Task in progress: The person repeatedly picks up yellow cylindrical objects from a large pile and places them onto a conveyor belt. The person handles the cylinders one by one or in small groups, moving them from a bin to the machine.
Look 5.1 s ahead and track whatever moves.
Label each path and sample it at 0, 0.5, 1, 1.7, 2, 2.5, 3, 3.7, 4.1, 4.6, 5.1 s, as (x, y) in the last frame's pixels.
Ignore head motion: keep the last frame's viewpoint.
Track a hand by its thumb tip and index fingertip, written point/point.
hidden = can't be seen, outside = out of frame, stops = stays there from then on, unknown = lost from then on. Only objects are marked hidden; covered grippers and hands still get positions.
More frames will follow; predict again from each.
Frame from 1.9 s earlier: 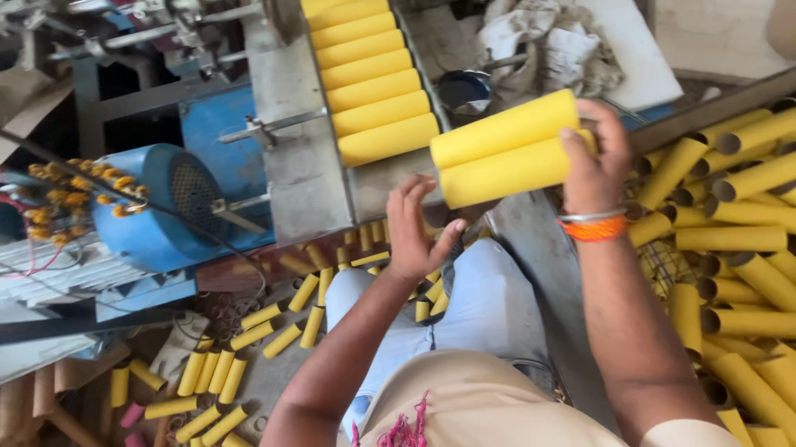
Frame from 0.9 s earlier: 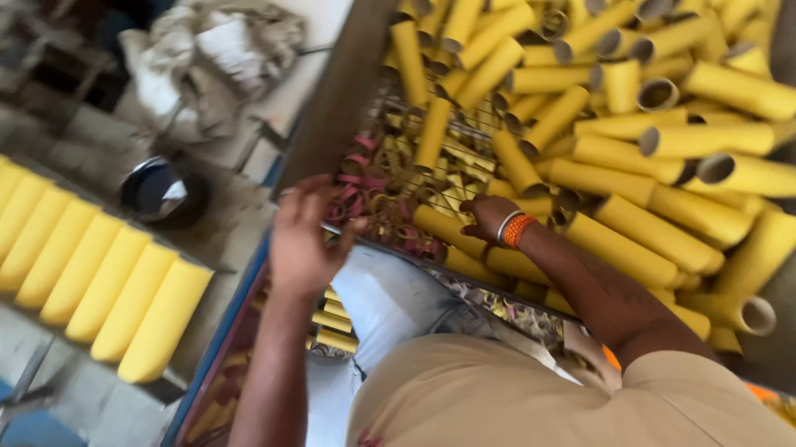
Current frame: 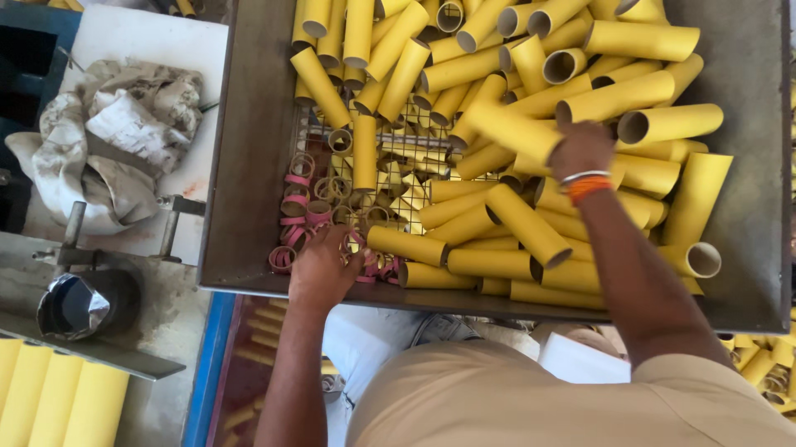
pair of yellow cardboard tubes: (516, 134) (506, 139) (182, 312) (113, 410) (31, 445) stops
pair of yellow cardboard tubes: hidden hidden hidden hidden hidden (313, 94) (329, 111) (346, 145) (156, 273) (97, 429) outside
left hand: (363, 253)/(349, 228) (363, 253)/(346, 226) (196, 425)/(137, 439) (176, 401)/(102, 397) (231, 316)/(177, 303) (301, 250)/(281, 243) (303, 247)/(281, 246) (298, 246)/(278, 235) (219, 369)/(130, 382) (162, 422)/(86, 430) (190, 366)/(128, 357)
right hand: (559, 145)/(556, 127) (561, 144)/(556, 128) (232, 226)/(223, 230) (216, 250)/(197, 243) (387, 221)/(382, 205) (330, 133)/(339, 96) (326, 97)/(301, 70) (353, 141)/(342, 135) (190, 190)/(154, 158) (88, 365)/(70, 361) (365, 185)/(363, 175)

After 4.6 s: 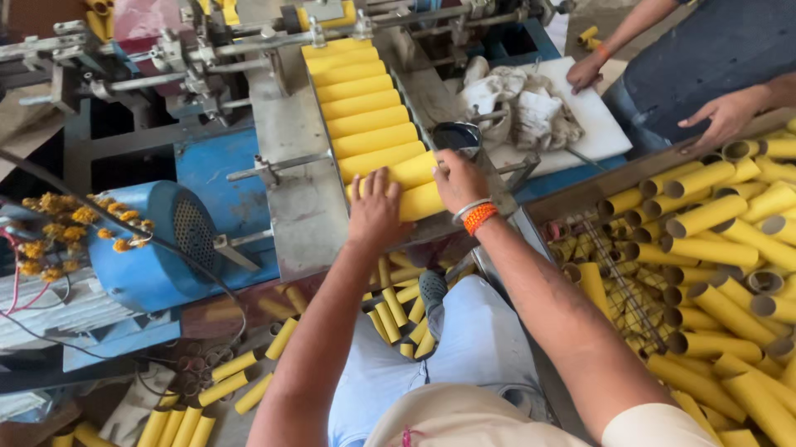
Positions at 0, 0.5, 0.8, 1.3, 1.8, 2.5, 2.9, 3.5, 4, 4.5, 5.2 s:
pair of yellow cardboard tubes: (400, 190) (380, 156) (380, 156) (380, 156) (380, 156) (380, 156) (380, 156) (380, 156) (380, 156) (380, 156) hidden
pair of yellow cardboard tubes: hidden hidden (581, 277) (605, 301) (677, 217) (629, 172) (391, 198) (396, 163) stops
pair of yellow cardboard tubes: hidden hidden hidden hidden hidden hidden hidden hidden (661, 262) (659, 261) (522, 201)
left hand: (411, 227)/(397, 184) (499, 224)/(498, 183) (583, 254)/(587, 220) (583, 254)/(574, 227) (582, 254)/(570, 227) (525, 250)/(501, 202) (418, 226)/(409, 183) (522, 248)/(523, 217) (582, 257)/(569, 239) (577, 258)/(563, 238) (521, 254)/(515, 196)
right hand: (436, 164)/(437, 153) (612, 279)/(616, 274) (575, 305)/(585, 288) (597, 264)/(603, 253) (665, 239)/(667, 230) (693, 177)/(721, 153) (430, 171)/(430, 152) (584, 299)/(592, 284) (626, 284)/(620, 257) (621, 247)/(626, 246) (569, 206)/(565, 193)

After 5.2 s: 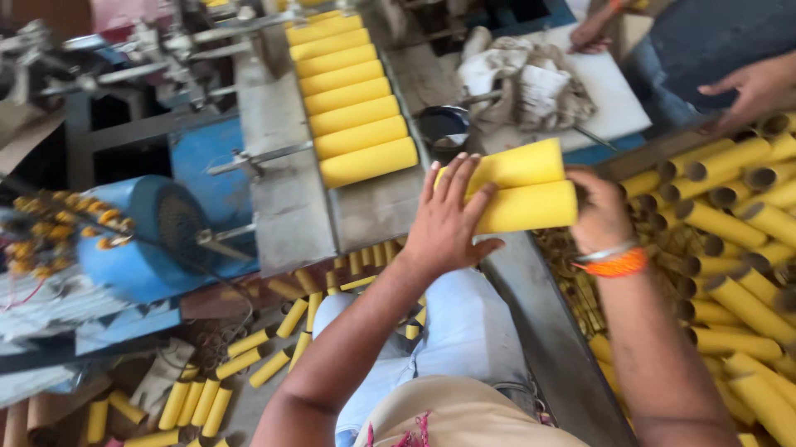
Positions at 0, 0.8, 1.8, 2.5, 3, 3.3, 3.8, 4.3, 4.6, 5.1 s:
pair of yellow cardboard tubes: (507, 187) (357, 160) (357, 160) (357, 160) (357, 160) (357, 160) (357, 160) hidden hidden hidden
pair of yellow cardboard tubes: hidden hidden outside (460, 197) (388, 206) (370, 204) (345, 178) stops
pair of yellow cardboard tubes: hidden hidden hidden hidden hidden hidden hidden (739, 353) (714, 328) (674, 250)
left hand: (500, 245)/(490, 185) (449, 232)/(449, 184) (573, 284)/(583, 266) (462, 270)/(446, 208) (407, 242)/(390, 198) (378, 240)/(369, 197) (597, 283)/(602, 235) (565, 301)/(568, 266) (567, 301)/(564, 269) (580, 290)/(580, 238)
right hand: (556, 191)/(552, 177) (587, 293)/(597, 276) outside (515, 183)/(515, 165) (422, 177)/(422, 160) (440, 189)/(446, 172) (691, 358)/(751, 348) (741, 366)/outside (723, 349)/(737, 357) (720, 272)/(723, 266)

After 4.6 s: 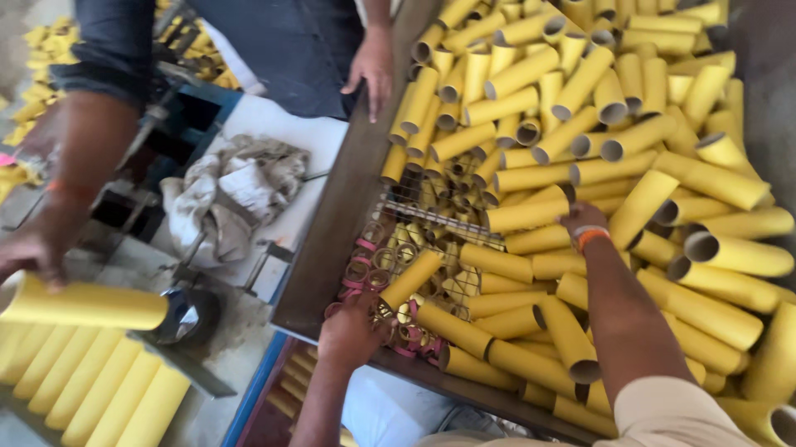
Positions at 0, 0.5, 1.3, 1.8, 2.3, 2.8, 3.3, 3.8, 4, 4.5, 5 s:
pair of yellow cardboard tubes: (529, 214) (414, 225) (162, 436) outside outside outside outside outside hidden hidden hidden
yellow cardboard tube: hidden hidden hidden hidden hidden (139, 437) (110, 303) (89, 345) (129, 432) (147, 421) (104, 413)
left hand: (392, 322)/(374, 296) (367, 330)/(329, 293) (221, 438)/(159, 428) (227, 446)/(173, 433) outside/(171, 432) (205, 425)/(127, 437) outside outside (187, 421)/(110, 414) (198, 392)/(153, 369) (378, 308)/(361, 279)
right hand: (550, 218)/(564, 213) (462, 206)/(462, 198) (188, 367)/(181, 352) (199, 398)/(187, 378) (200, 387)/(187, 365) (155, 439)/(151, 421) (111, 298)/(106, 286) (119, 321)/(116, 306) (164, 383)/(164, 370) (300, 263)/(285, 229) (441, 276)/(434, 254)

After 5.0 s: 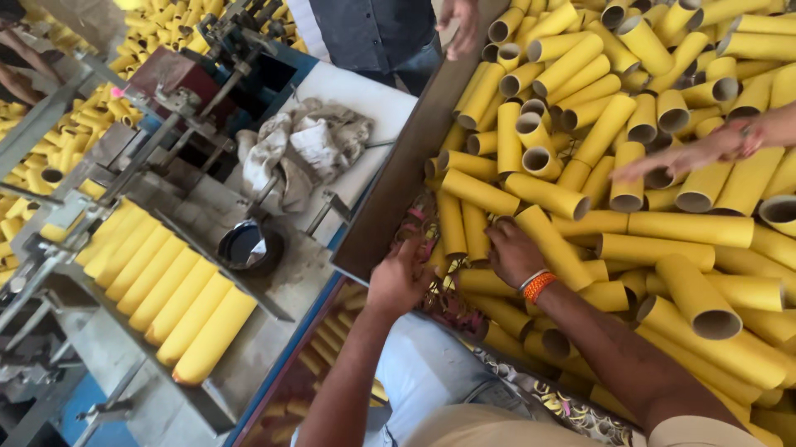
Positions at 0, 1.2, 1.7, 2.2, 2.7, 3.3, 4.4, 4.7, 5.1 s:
pair of yellow cardboard tubes: (479, 217) (460, 234) (262, 327) (222, 348) (184, 323) stops
pair of yellow cardboard tubes: hidden hidden hidden hidden hidden (449, 231) (226, 361) (217, 366) (187, 334)
left hand: (435, 270)/(421, 240) (435, 271)/(416, 241) (308, 362)/(256, 343) (258, 361)/(213, 337) (446, 278)/(426, 248) (433, 279)/(420, 267) (265, 367)/(222, 346) (277, 344)/(241, 323) (452, 301)/(438, 267)
right hand: (493, 254)/(489, 231) (468, 198)/(460, 193) (292, 278)/(280, 258) (323, 285)/(324, 271) (454, 258)/(444, 227) (438, 215)/(438, 212) (241, 317)/(238, 304) (396, 264)/(397, 253) (481, 250)/(480, 231)

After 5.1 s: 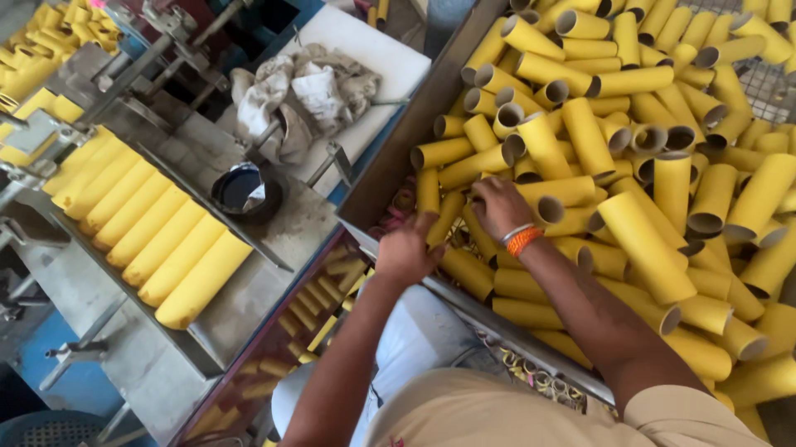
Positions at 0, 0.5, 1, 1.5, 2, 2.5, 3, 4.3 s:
pair of yellow cardboard tubes: hidden (478, 141) (345, 191) (233, 291) (216, 295) (180, 279) stops
pair of yellow cardboard tubes: hidden hidden hidden hidden (445, 156) (434, 161) (456, 166) (214, 307)
left hand: (447, 246)/(436, 213) (439, 241)/(429, 214) (373, 267)/(324, 241) (270, 302)/(229, 278) (302, 291)/(270, 254) (421, 238)/(405, 227) (423, 231)/(415, 222) (248, 312)/(224, 296)
right hand: (474, 206)/(474, 187) (480, 171)/(475, 159) (409, 159)/(395, 134) (265, 243)/(245, 242) (448, 191)/(449, 169) (440, 166)/(427, 160) (410, 182)/(420, 177) (234, 263)/(235, 245)

